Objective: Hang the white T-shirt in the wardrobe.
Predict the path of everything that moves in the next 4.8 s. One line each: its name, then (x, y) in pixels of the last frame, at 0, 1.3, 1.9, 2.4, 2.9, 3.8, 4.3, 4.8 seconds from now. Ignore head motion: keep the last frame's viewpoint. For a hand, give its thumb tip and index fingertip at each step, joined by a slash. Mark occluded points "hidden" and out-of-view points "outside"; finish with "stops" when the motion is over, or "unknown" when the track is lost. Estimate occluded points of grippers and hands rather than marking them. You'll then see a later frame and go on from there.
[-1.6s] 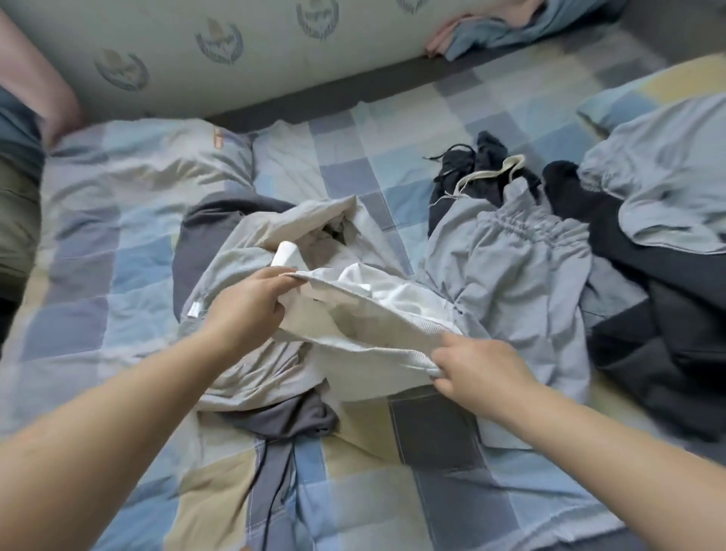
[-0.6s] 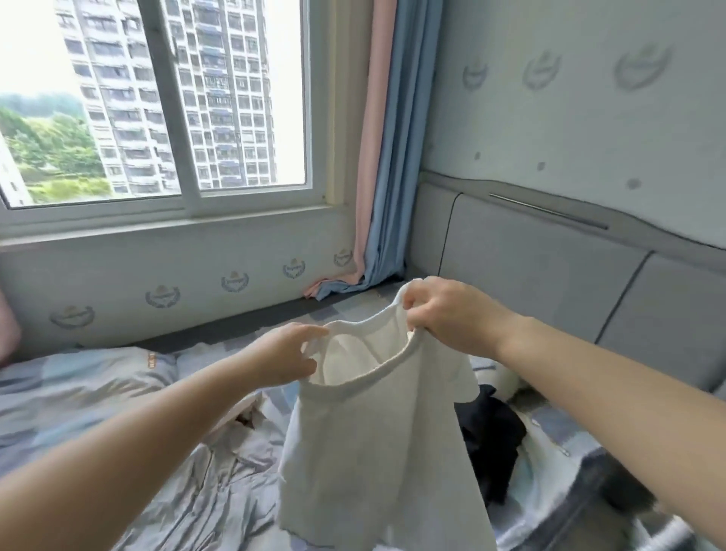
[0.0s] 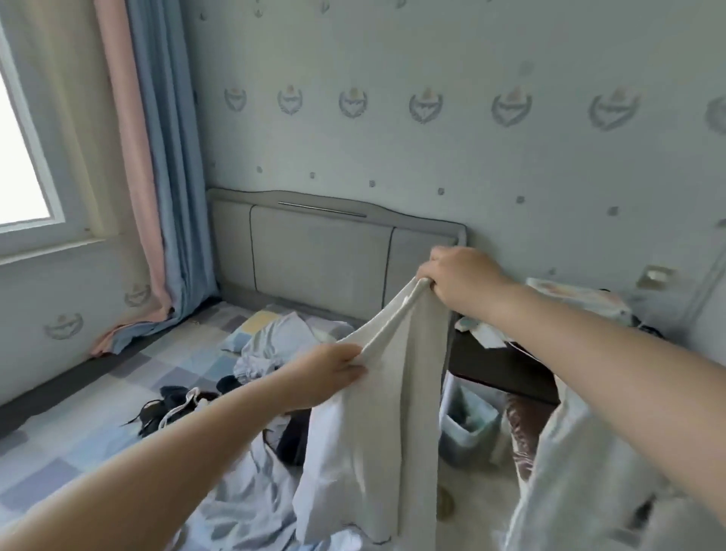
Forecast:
white T-shirt: (374, 426) outside outside outside hidden hidden hidden outside
left hand: (363, 366)/(353, 374) outside outside outside outside unknown
right hand: (436, 275)/(424, 279) outside outside unknown

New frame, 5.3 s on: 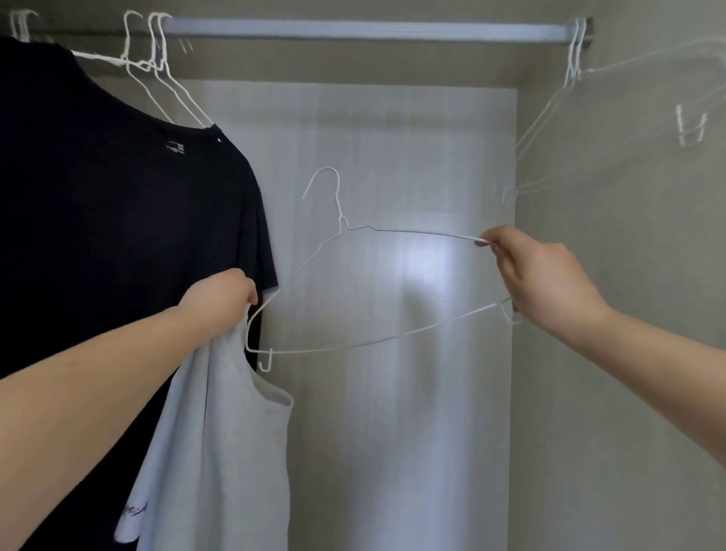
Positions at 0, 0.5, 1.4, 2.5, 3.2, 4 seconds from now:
white T-shirt: (221, 454) (263, 462) (313, 466) (360, 482) (373, 474) (335, 409)
white wire hanger: (369, 284) (354, 300) (374, 323) (346, 341) (367, 325) (307, 259)
left hand: (227, 298)/(258, 290) (265, 297)/(293, 300) (355, 251)/(344, 275) (348, 293)/(323, 315) (304, 310)/(265, 332) (301, 240)/(304, 273)
right hand: (497, 242)/(480, 239) (479, 257)/(462, 250) (353, 422)/(340, 366) (405, 376)/(412, 377) (447, 355)/(434, 312) (313, 276)/(299, 280)

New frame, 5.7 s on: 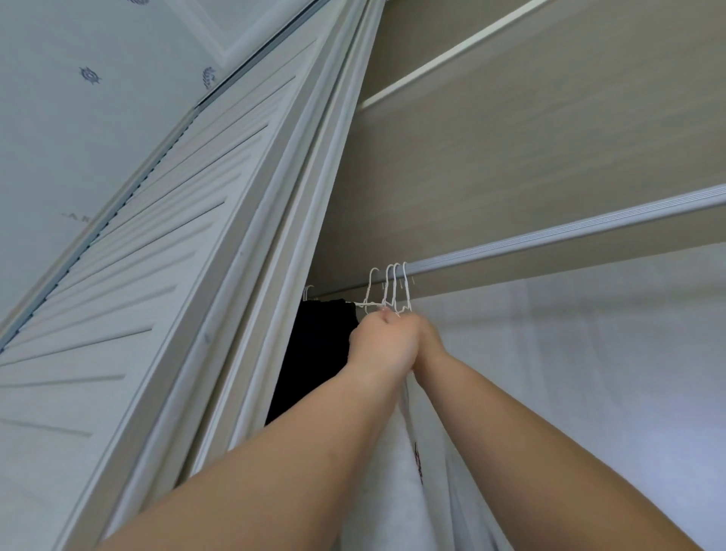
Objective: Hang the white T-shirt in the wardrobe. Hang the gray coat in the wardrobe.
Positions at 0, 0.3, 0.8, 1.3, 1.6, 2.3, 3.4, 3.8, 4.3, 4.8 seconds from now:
white T-shirt: (391, 483) (423, 511) hidden hidden hidden hidden hidden hidden hidden hidden
white wire hanger: (406, 312) (420, 328) (435, 321) stops
left hand: (410, 318)/(413, 333) (416, 319)/(417, 314) outside unknown
right hand: (380, 318)/(380, 331) (443, 335)/(459, 327) outside/(545, 502) unknown

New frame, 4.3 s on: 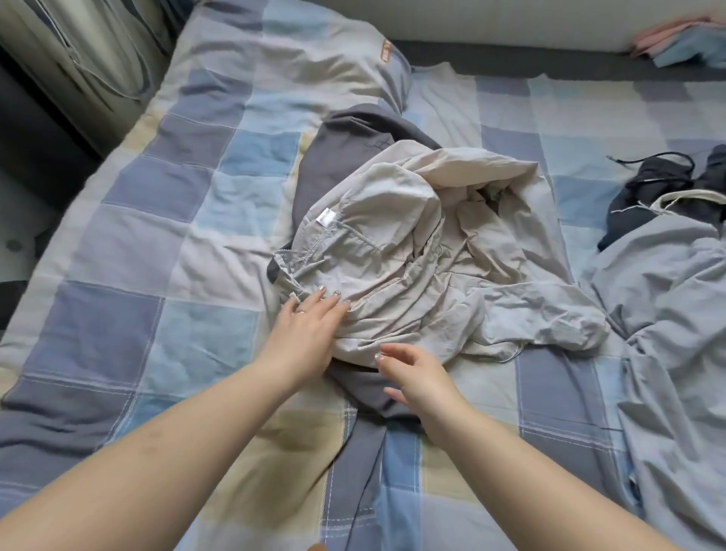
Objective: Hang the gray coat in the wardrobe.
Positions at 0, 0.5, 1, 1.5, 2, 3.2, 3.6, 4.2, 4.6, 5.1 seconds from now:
gray hooded zip coat: (431, 256) (462, 249) outside hidden hidden hidden hidden hidden hidden hidden
left hand: (326, 332)/(345, 294) (424, 382)/(436, 368) outside unknown
right hand: (377, 354)/(378, 344) (399, 316)/(402, 319) unknown

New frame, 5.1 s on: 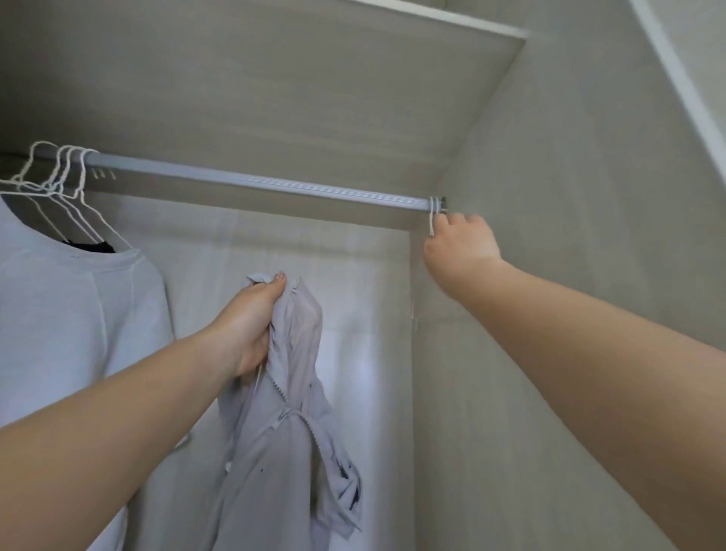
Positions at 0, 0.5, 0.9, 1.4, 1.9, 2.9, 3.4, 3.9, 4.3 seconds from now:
gray hooded zip coat: (289, 426) (285, 422) (267, 422) (165, 497) outside outside outside outside outside
white wire hanger: (432, 256) (434, 273) (431, 257) (300, 355) (250, 436) (207, 512) (247, 513) (174, 550) outside
left hand: (284, 274)/(289, 281) (281, 278)/(282, 291) (269, 282)/(277, 291) (180, 343)/(188, 351) (102, 469)/(83, 486) (185, 435)/(189, 434) (199, 434)/(199, 435) (141, 452)/(119, 470) (101, 480)/(80, 507)
right hand: (440, 249)/(430, 236) (464, 257)/(453, 248) (453, 256)/(445, 244) (413, 349)/(373, 315) (379, 424)/(343, 397) (335, 487)/(300, 460) outside outside outside

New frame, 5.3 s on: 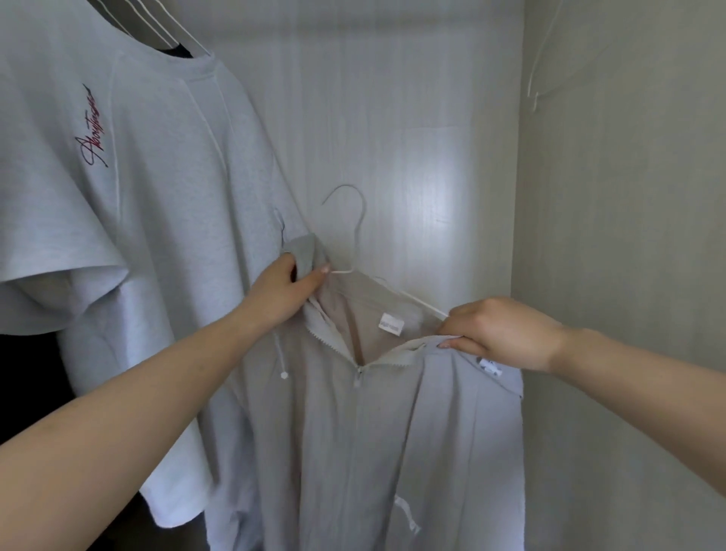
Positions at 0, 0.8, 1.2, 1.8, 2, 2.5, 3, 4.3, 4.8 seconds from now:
gray hooded zip coat: (380, 420) (388, 435) (363, 444) (291, 450) (279, 465) (286, 467) (304, 464) (349, 317) (271, 171)
white wire hanger: (361, 301) (377, 294) (353, 288) (314, 286) (313, 283) (284, 288) (293, 295) (339, 155) outside
left hand: (332, 263)/(312, 279) (312, 275)/(284, 301) (339, 257)/(322, 253) (301, 278)/(307, 261) (297, 271)/(303, 253) (258, 274)/(268, 257) (270, 278)/(282, 263) (347, 129)/(337, 134) outside
right hand: (437, 343)/(442, 345) (433, 337)/(425, 323) (368, 330)/(370, 320) (340, 372)/(344, 375) (337, 462)/(329, 450) (349, 369)/(353, 400) (409, 435)/(407, 435) (359, 201)/(339, 195) (218, 9)/(209, 23)

